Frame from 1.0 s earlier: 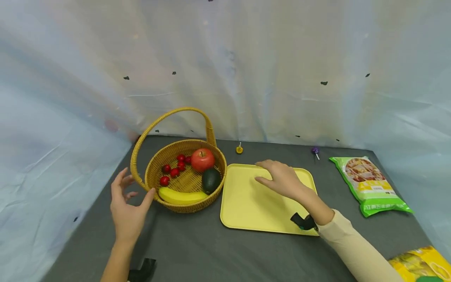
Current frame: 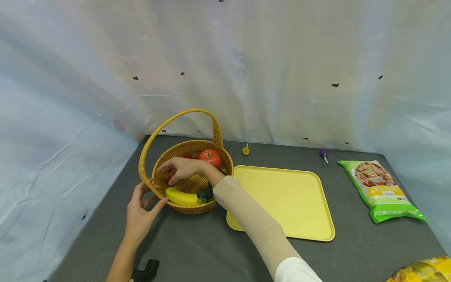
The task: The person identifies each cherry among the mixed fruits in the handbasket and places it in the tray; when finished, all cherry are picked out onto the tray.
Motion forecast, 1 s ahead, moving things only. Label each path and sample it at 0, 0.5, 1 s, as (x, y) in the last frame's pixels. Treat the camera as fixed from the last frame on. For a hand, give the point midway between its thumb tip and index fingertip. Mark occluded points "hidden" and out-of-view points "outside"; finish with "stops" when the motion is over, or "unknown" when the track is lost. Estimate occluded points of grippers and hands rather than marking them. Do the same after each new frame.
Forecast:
right hand: (159, 179) (162, 183) (168, 188)

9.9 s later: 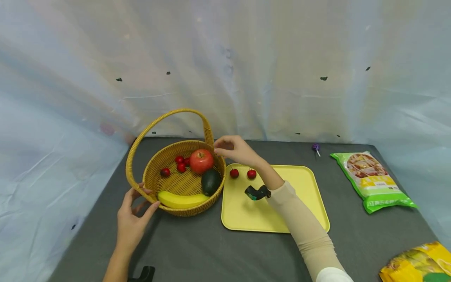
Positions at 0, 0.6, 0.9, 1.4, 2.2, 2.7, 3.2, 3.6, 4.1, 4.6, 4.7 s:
dark red cherry: (165, 172) (165, 172) hidden hidden (163, 179) (217, 145) (260, 160) (267, 165) (267, 170) stops
right hand: (210, 151) (150, 164) (149, 168) (149, 176) (157, 183) (208, 148) (255, 161) (263, 165) (263, 171) stops

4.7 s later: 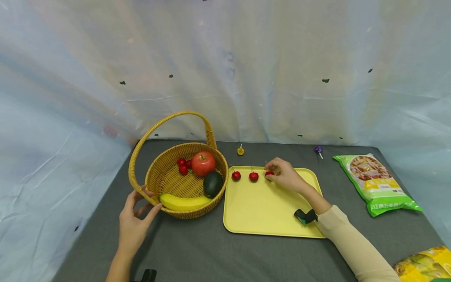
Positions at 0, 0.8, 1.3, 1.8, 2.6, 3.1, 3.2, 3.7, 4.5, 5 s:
red cherry: (189, 164) (189, 164) hidden hidden hidden hidden (175, 178) (169, 182) (168, 167) (208, 157)
right hand: (263, 173) (220, 155) (168, 164) (157, 167) (155, 169) (158, 170) (160, 171) (163, 184) (161, 170) (202, 158)

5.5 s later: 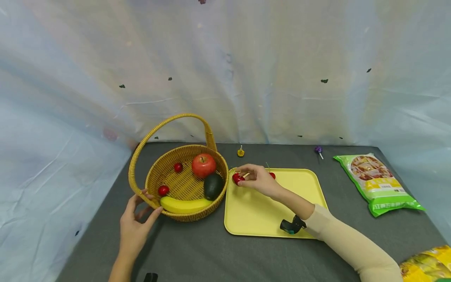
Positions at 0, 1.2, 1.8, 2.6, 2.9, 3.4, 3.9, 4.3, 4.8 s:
red cherry: (239, 179) (238, 197) stops
red cherry: (163, 190) (163, 190) (163, 190) (163, 190) (163, 190) (163, 190) (165, 192) (166, 188) (205, 164)
right hand: (234, 179) (237, 198) (235, 200) (198, 170) (162, 169) (153, 185) (158, 194) (160, 191) (197, 167)

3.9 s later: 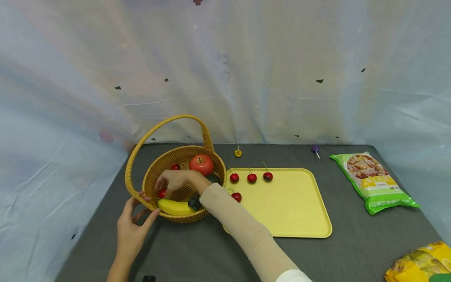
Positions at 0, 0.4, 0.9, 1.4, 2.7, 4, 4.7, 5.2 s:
red cherry: (162, 193) (163, 189) (203, 165) (251, 172) (258, 197) stops
right hand: (156, 195) (158, 192) (194, 168) (245, 174) (253, 201) (225, 177) (158, 168) (158, 176)

